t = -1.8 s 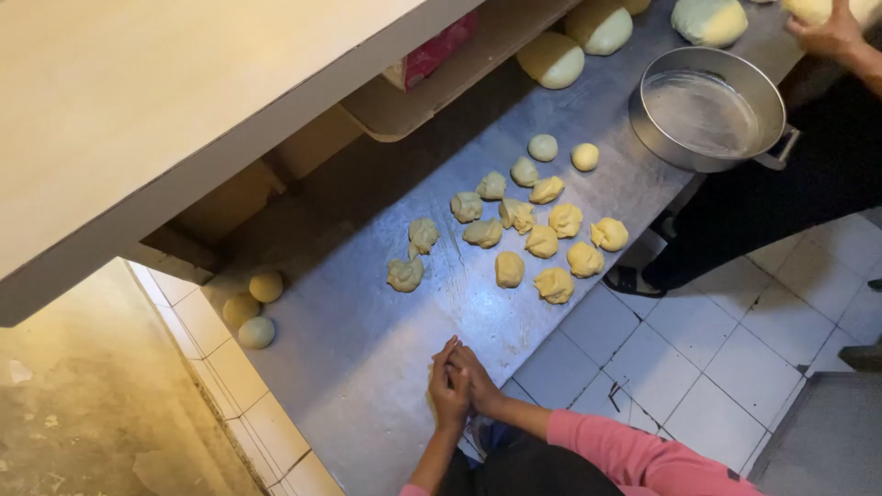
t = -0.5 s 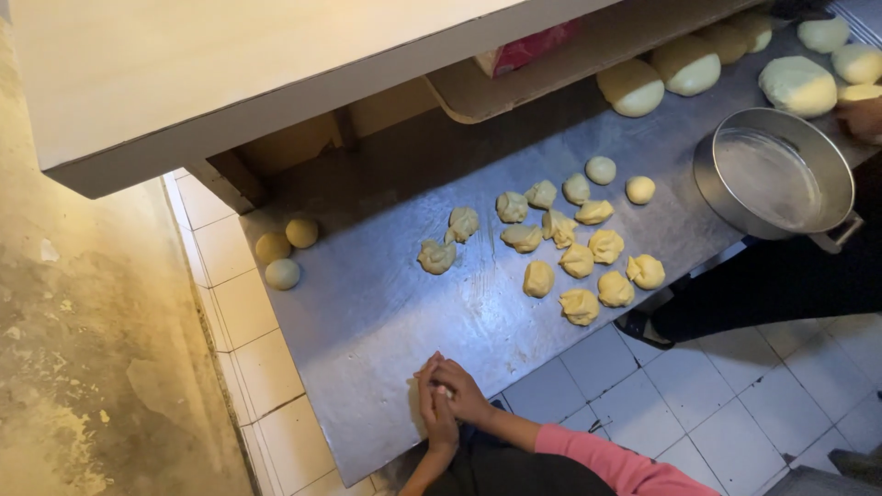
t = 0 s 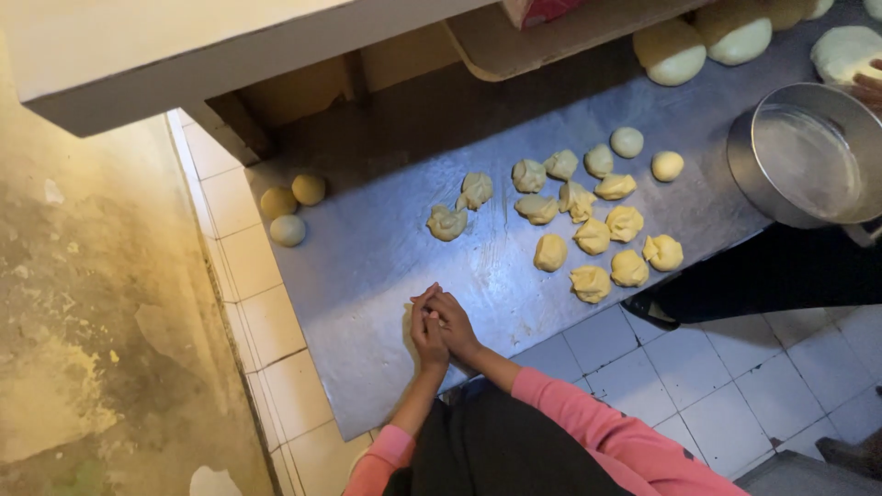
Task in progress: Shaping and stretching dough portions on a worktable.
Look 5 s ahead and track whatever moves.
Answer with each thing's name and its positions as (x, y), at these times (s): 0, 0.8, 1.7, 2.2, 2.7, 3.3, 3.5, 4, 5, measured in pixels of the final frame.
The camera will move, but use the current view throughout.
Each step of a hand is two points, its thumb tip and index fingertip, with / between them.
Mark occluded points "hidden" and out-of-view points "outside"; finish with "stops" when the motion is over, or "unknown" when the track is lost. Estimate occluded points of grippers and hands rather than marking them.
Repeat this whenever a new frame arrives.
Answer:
small smooth dough ball: (434, 317) (454, 339) (308, 228) (289, 226) stops
small yellow dough portion: (550, 252) (549, 255) (541, 262) (565, 250) (466, 348) (469, 349) (435, 331) (447, 329) (441, 324)
left hand: (433, 312)/(433, 290) (457, 366)/(465, 319) (315, 241)/(303, 210) (360, 288)/(336, 253) (420, 397)/(422, 387) (359, 384)/(364, 374) (355, 380)/(360, 371) (341, 371)/(346, 364) (385, 342)/(389, 334)
right hand: (423, 318)/(414, 299) (555, 248)/(563, 230) (531, 271)/(543, 248) (559, 260)/(566, 232) (466, 380)/(448, 343) (464, 368)/(454, 354) (416, 332)/(419, 314) (440, 342)/(434, 322) (423, 348)/(420, 316)

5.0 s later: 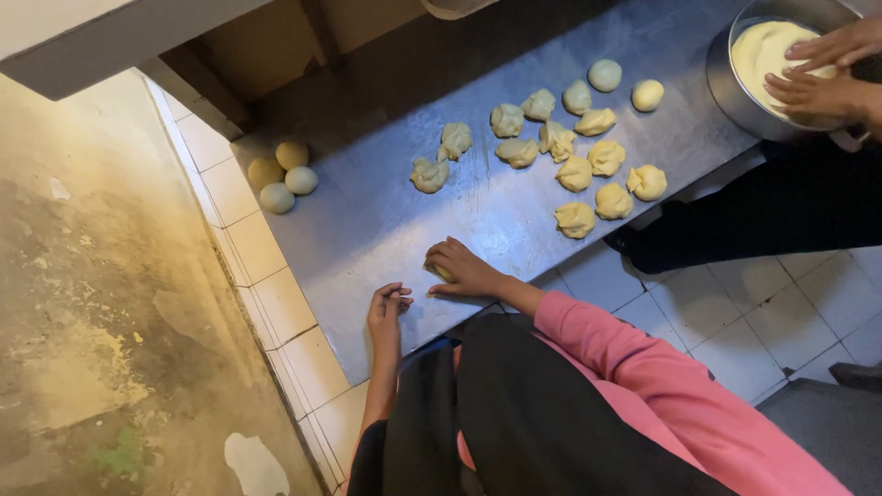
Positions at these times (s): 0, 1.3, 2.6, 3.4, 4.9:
left hand: (395, 293)/(399, 286) (401, 287)/(405, 280) (365, 298)/(366, 290) (355, 296)/(355, 288) (336, 317)/(339, 308)
right hand: (431, 296)/(427, 266) (436, 277)/(426, 252) (438, 274)/(434, 254) (438, 294)/(428, 274) (432, 278)/(432, 251)

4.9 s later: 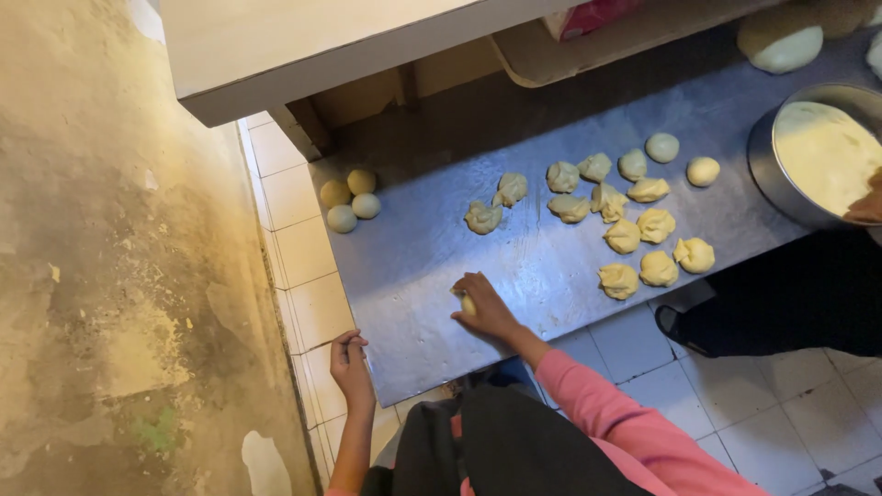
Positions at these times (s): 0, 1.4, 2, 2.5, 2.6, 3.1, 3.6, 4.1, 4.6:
small yellow dough portion: (469, 303) (477, 338) (486, 345) (483, 337) (500, 343) (499, 342) (487, 322) (504, 314) (499, 357)
left hand: (356, 340)/(360, 332) (414, 344)/(420, 340) (421, 342)/(427, 338) (420, 329)/(425, 324) (426, 327)/(432, 322) (431, 326)/(436, 320) (442, 317)/(445, 309) (498, 297)/(508, 292) (494, 342)/(500, 334)
right hand: (452, 316)/(456, 289) (473, 354)/(469, 338) (483, 357)/(477, 338) (475, 349)/(471, 327) (498, 356)/(492, 334) (491, 354)/(489, 332) (469, 325)/(476, 311) (493, 308)/(496, 301) (489, 349)/(490, 337)

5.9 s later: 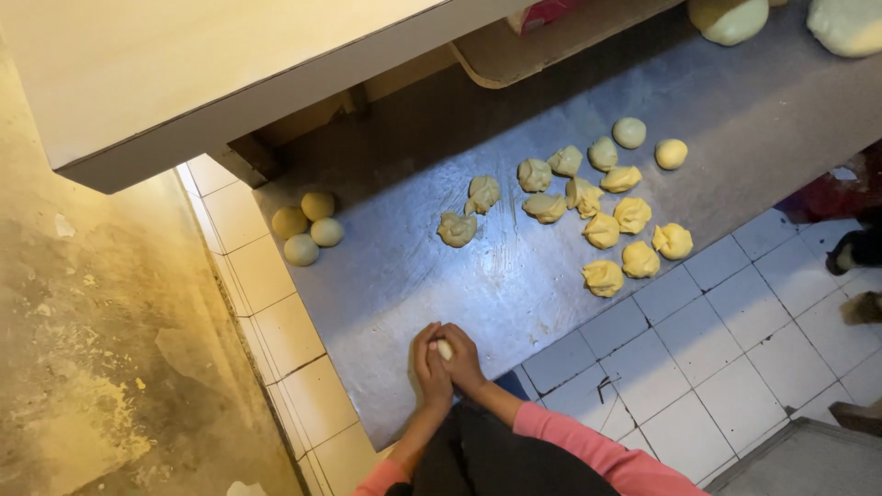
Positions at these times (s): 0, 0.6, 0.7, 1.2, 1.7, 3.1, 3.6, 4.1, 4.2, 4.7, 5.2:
small yellow dough portion: (441, 350) (459, 317) (446, 336) (468, 355) (450, 323) (328, 217) stops
small yellow dough portion: (602, 277) (602, 277) (602, 277) (602, 277) (600, 278) (513, 299) (444, 379) (484, 358) (475, 335) (458, 385) (424, 331)
left hand: (432, 343)/(437, 325) (454, 306)/(459, 295) (436, 326)/(443, 313) (460, 380)/(478, 344) (457, 334)/(458, 313) (375, 342)/(350, 311) (431, 338)/(437, 331) (485, 340)/(490, 336) (470, 320)/(480, 317) (448, 373)/(457, 361) (417, 320)/(429, 308)
right hand: (433, 343)/(438, 336) (452, 307)/(454, 303) (436, 324)/(441, 317) (551, 294)/(557, 274) (592, 291)/(602, 264) (516, 318)/(510, 294) (431, 351)/(431, 353) (480, 345)/(480, 349) (470, 328)/(470, 331) (449, 376)/(447, 371) (415, 323)/(418, 318)

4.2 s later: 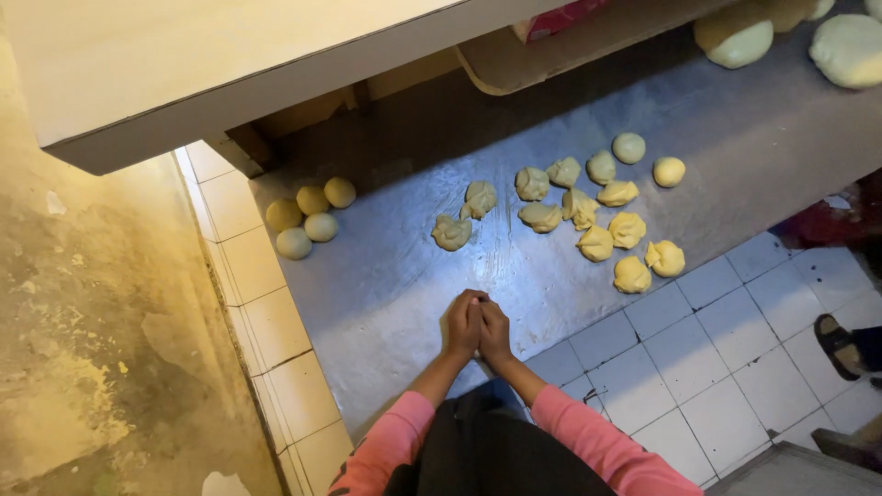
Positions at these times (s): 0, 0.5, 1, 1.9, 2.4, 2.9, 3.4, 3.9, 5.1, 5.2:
small yellow dough portion: (478, 313) (459, 359) (429, 305) (437, 315) (479, 330) (431, 365) (451, 312) (472, 344) (437, 331) (435, 354)
left hand: (474, 300)/(484, 298) (449, 349)/(458, 339) (422, 297)/(433, 287) (428, 303)/(435, 295) (484, 316)/(486, 311) (422, 360)/(425, 342) (442, 302)/(448, 289) (478, 336)/(474, 322) (428, 328)/(431, 314) (434, 354)/(433, 335)
right hand: (472, 309)/(472, 313) (449, 354)/(447, 349) (419, 300)/(422, 296) (430, 305)/(429, 300) (477, 325)/(476, 317) (420, 364)/(422, 351) (439, 301)/(443, 298) (470, 343)/(471, 337) (430, 325)/(433, 317) (429, 349)/(432, 341)

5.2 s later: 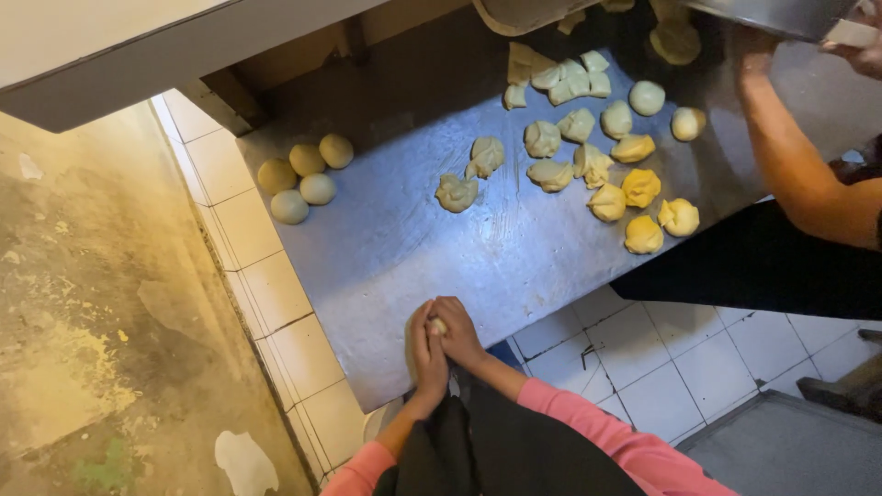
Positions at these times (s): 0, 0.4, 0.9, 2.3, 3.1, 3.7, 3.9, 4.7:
small yellow dough portion: (437, 327) (475, 284) (455, 332) (486, 321) (359, 181) (339, 196) stops
small yellow dough portion: (642, 234) (642, 234) (642, 234) (642, 234) (636, 243) (516, 256) (467, 311) (479, 306)
left hand: (435, 326)/(433, 306) (483, 276)/(483, 265) (458, 326)/(454, 308) (470, 323)/(479, 302) (361, 200)/(353, 172) (403, 249)/(385, 215) (451, 317)/(447, 284) (469, 289)/(473, 285)
right hand: (429, 320)/(432, 312) (475, 279)/(476, 274) (448, 331)/(448, 319) (619, 253)/(643, 222) (618, 256)/(625, 233) (511, 273)/(516, 239) (465, 339)/(456, 297) (459, 318)/(450, 307)

